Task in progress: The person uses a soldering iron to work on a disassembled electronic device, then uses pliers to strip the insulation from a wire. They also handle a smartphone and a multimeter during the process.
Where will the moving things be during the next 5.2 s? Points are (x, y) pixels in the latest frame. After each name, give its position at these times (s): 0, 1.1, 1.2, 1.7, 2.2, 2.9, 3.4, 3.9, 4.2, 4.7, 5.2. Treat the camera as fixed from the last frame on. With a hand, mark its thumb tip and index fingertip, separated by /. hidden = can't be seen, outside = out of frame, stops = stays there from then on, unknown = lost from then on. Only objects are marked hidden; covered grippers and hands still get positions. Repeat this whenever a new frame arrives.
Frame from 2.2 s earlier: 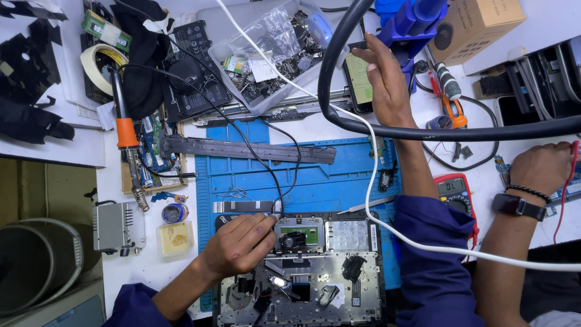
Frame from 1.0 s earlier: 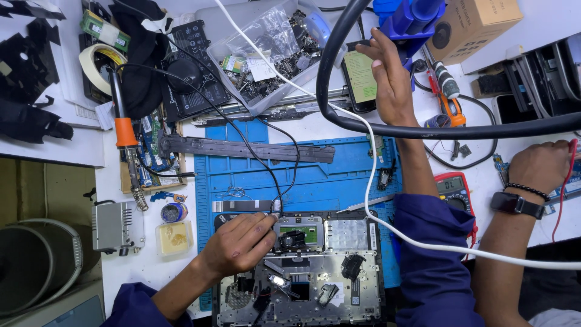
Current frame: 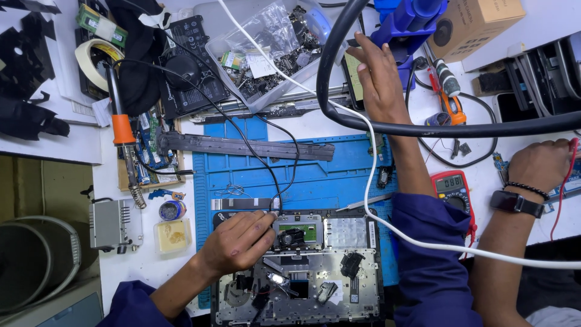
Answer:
right hand: (362, 65)/(357, 35) (388, 62)/(379, 53) (387, 64)/(379, 55) (396, 64)/(382, 50) (395, 66)/(382, 52) (389, 78)/(386, 68) (374, 106)/(373, 105) (371, 108)/(374, 102) (357, 121)/(362, 103) (356, 82)/(363, 69) (372, 75)/(376, 54)

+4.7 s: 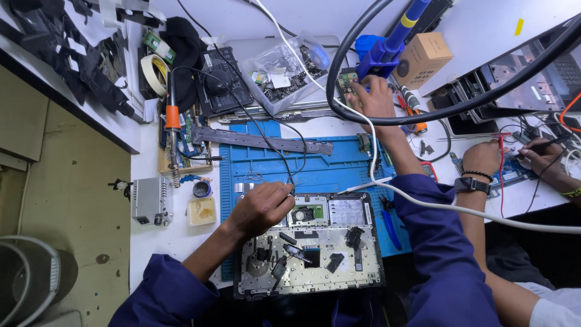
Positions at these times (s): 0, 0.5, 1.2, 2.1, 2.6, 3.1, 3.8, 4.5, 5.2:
short thin silvery wire: hidden hidden hidden (342, 280) outside (362, 288) (367, 303) hidden hidden
left hand: (291, 197)/(288, 199) (291, 195)/(288, 199) (292, 196)/(290, 198) (347, 263)/(345, 265) outside (361, 277)/(349, 263) (364, 289)/(350, 273) (375, 302)/(366, 299) (370, 304)/(359, 295)
right hand: (349, 95)/(353, 87) (360, 89)/(362, 75) (339, 97)/(355, 71) (375, 273)/(373, 249) outside/(388, 326) (369, 289)/(367, 269) (365, 285)/(363, 281) (389, 299)/(383, 298) (380, 304)/(380, 302)

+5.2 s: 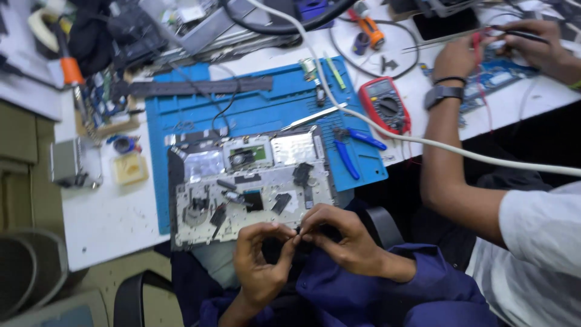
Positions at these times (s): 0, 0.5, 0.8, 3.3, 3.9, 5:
short thin silvery wire: hidden hidden (336, 218) hidden hidden (309, 249)
left hand: (296, 238)/(275, 227) (254, 241)/(249, 249) (280, 241)/(276, 241) (323, 269)/(325, 262) (314, 266)/(316, 260) (291, 243)/(292, 240)
right hand: (305, 235)/(303, 233) (313, 226)/(314, 228) (331, 222)/(334, 219) unknown

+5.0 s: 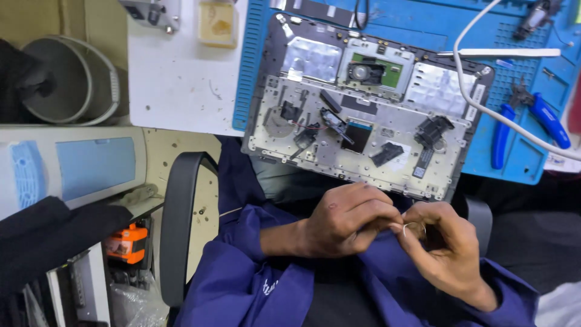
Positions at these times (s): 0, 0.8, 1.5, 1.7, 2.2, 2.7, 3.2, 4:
small black laptop speaker: (335, 124) (335, 124) (335, 124) (336, 121) (335, 127) (382, 201) (394, 202) (420, 179)
short thin silvery wire: (404, 229) (409, 218) (412, 216) (407, 224) (403, 217) (430, 204) (460, 200) (454, 180)
left hand: (396, 219)/(398, 216) (401, 219)/(404, 203) (334, 160)/(331, 154) (322, 135)/(333, 127) (332, 129)/(335, 126) (392, 195)/(401, 178) (406, 190)/(410, 182) (428, 176)/(431, 174)
right hand: (398, 228)/(407, 219) (414, 221)/(412, 220) (418, 218)/(418, 218) (412, 213)/(416, 208) (409, 208)/(412, 204) (438, 209)/(443, 201) (457, 196)/(487, 197) (434, 188)/(440, 182)

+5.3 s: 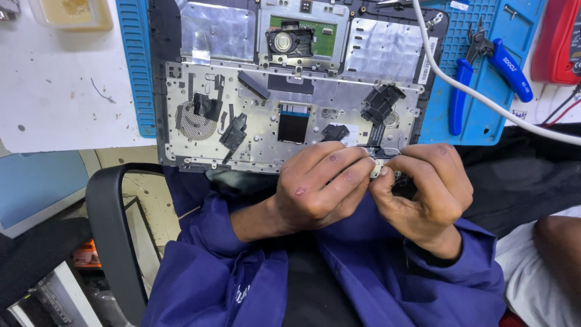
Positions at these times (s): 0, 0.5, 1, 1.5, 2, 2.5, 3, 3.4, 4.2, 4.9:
small black laptop speaker: (377, 164) (378, 164) (382, 188) hidden outside outside outside outside outside outside
short thin silvery wire: (392, 153) (398, 152) (417, 155) (435, 260) outside outside outside outside outside outside
left hand: (373, 166)/(371, 161) (368, 169)/(369, 155) (361, 198)/(371, 185) unknown
right hand: (386, 159)/(390, 165) (393, 162)/(396, 167) (407, 170)/(407, 171) (434, 258)/(415, 259) outside outside outside outside outside outside

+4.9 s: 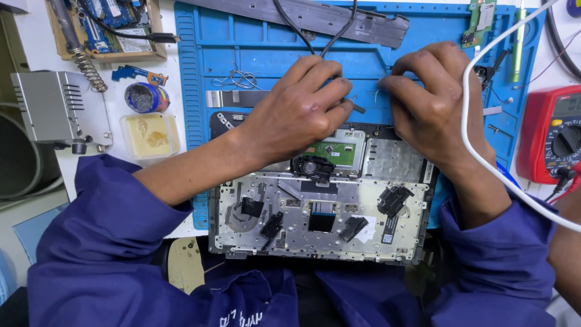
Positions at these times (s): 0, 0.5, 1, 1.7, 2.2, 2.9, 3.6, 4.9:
short thin silvery wire: (377, 94) (368, 98) (368, 97) (358, 93) (355, 92) hidden hidden (360, 87)
thin black cable with plug: (302, 38) (302, 39) (302, 36) (303, 38) (302, 43) (298, 47) (302, 51) (305, 57)
left hand: (355, 98)/(334, 105) (353, 93)/(331, 105) (342, 87)/(333, 97) (349, 88)/(341, 95) (352, 89)/(342, 88) (352, 88)/(337, 91) (339, 84)/(329, 97) (337, 90)/(328, 106)
right hand: (398, 78)/(385, 79) (383, 83)/(373, 83) (382, 85)/(373, 82) (368, 95)/(367, 94) (370, 95)/(360, 91) (386, 108)/(361, 93) (380, 92)/(357, 91) (387, 88)/(360, 84)

